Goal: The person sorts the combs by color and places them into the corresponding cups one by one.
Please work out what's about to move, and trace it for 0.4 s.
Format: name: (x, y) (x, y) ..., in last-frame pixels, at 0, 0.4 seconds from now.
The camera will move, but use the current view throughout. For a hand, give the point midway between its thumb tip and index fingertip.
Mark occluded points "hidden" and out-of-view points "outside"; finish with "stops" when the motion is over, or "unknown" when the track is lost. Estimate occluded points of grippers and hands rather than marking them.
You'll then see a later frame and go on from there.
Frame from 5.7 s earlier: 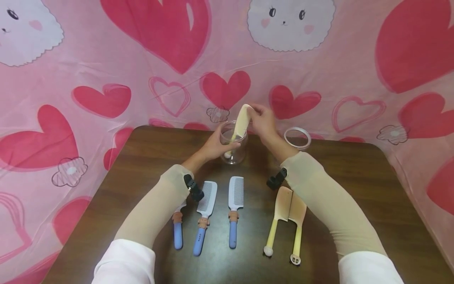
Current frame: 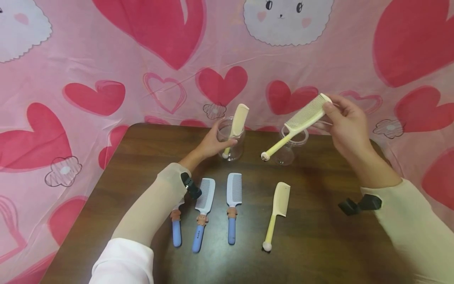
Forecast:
yellow comb: (296, 129) (277, 102)
right hand: (323, 97) (305, 71)

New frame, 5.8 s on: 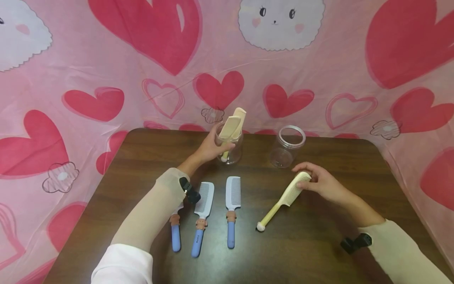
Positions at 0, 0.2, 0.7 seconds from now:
right hand: (296, 180) (299, 172) (302, 166)

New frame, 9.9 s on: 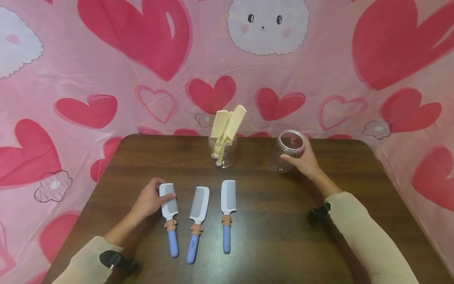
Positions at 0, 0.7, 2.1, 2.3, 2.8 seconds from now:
blue comb with bear ornament: (170, 219) (163, 210) (217, 130) (231, 124) (264, 110)
left hand: (167, 192) (160, 179) (198, 102) (211, 96) (243, 85)

